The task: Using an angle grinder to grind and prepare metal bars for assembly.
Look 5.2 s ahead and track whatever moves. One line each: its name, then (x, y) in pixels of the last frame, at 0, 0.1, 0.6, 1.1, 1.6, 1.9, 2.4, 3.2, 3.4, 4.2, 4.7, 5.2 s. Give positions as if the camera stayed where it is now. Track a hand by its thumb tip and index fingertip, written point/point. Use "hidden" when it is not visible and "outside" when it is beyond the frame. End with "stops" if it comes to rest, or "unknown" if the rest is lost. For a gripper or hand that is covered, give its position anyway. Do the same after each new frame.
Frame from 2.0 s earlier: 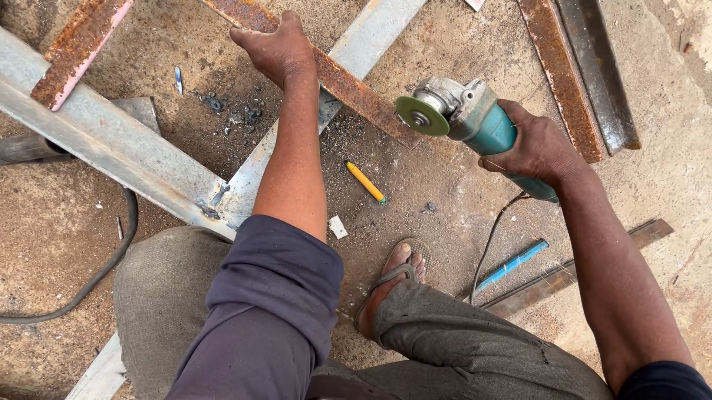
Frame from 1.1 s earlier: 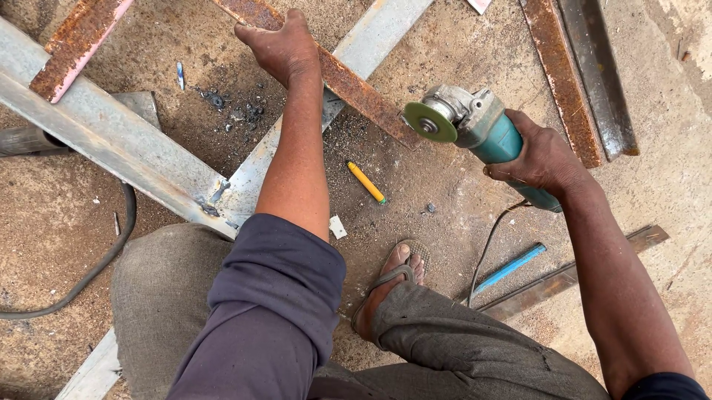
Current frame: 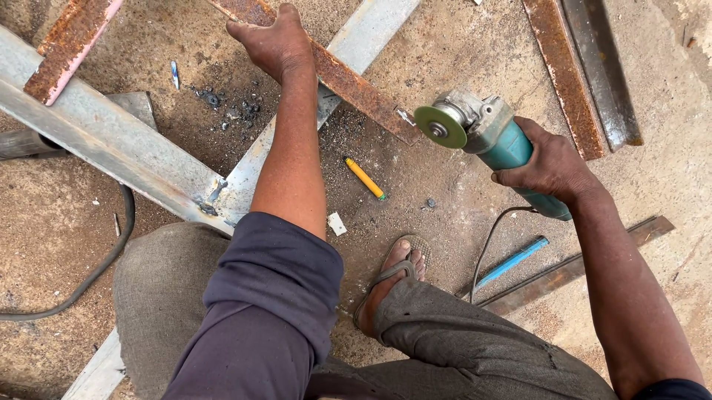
left hand: (284, 11)/(226, 25) (283, 12)/(227, 26) (285, 9)/(229, 22) (288, 10)/(231, 20) (289, 11)/(232, 21) (291, 10)/(232, 22) (291, 4)/(233, 23) (296, 7)/(238, 22) (295, 10)/(237, 22) (299, 12)/(237, 27) (301, 12)/(242, 24) (299, 13)/(242, 24)

